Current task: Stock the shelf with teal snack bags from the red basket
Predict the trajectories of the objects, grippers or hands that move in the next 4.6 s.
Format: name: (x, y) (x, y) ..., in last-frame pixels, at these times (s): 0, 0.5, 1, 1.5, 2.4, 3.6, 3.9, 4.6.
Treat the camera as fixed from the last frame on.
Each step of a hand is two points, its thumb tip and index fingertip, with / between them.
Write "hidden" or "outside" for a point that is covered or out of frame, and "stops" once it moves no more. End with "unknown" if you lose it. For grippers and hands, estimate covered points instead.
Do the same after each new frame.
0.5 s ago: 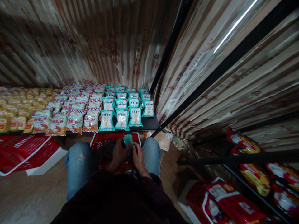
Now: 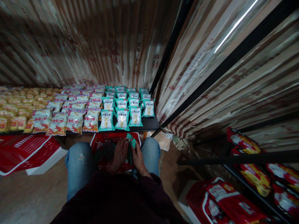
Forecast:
teal snack bag: (131, 147) (134, 147) (133, 147) (133, 143) (142, 137) (153, 121) (153, 118) (152, 116)
left hand: (127, 142)/(130, 141) (127, 143)/(130, 142) (129, 143)/(129, 145) (131, 143)/(128, 140) (138, 138)/(137, 134) (150, 126)/(148, 121) (151, 123)/(148, 118) (151, 121)/(147, 115)
right hand: (132, 147)/(132, 140) (134, 145)/(133, 140) (136, 143)/(133, 140) (140, 139)/(135, 137) (150, 134)/(144, 134) (157, 123)/(158, 120) (156, 120)/(159, 117) (156, 118)/(157, 115)

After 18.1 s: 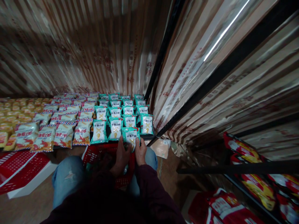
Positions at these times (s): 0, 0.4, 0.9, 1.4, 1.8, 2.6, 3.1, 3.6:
teal snack bag: (131, 139) (132, 133) (132, 130) (131, 128) stops
left hand: (130, 144)/(123, 136) (130, 143)/(126, 132) (130, 139)/(128, 130) (130, 138)/(129, 130) (131, 136)/(130, 129) (130, 134)/(130, 126) (133, 134)/(132, 125) (134, 134)/(133, 125)
right hand: (138, 139)/(135, 140) (138, 134)/(136, 135) (137, 133)/(139, 128) (135, 133)/(137, 127) (135, 131)/(137, 126) (137, 130)/(140, 124) (143, 126)/(147, 120) (144, 127)/(148, 121)

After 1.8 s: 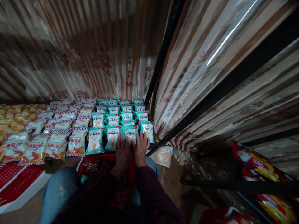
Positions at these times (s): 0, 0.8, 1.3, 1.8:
right hand: (133, 140)/(136, 134) (135, 139)/(138, 132) (143, 135)/(146, 128) (143, 135)/(148, 128)

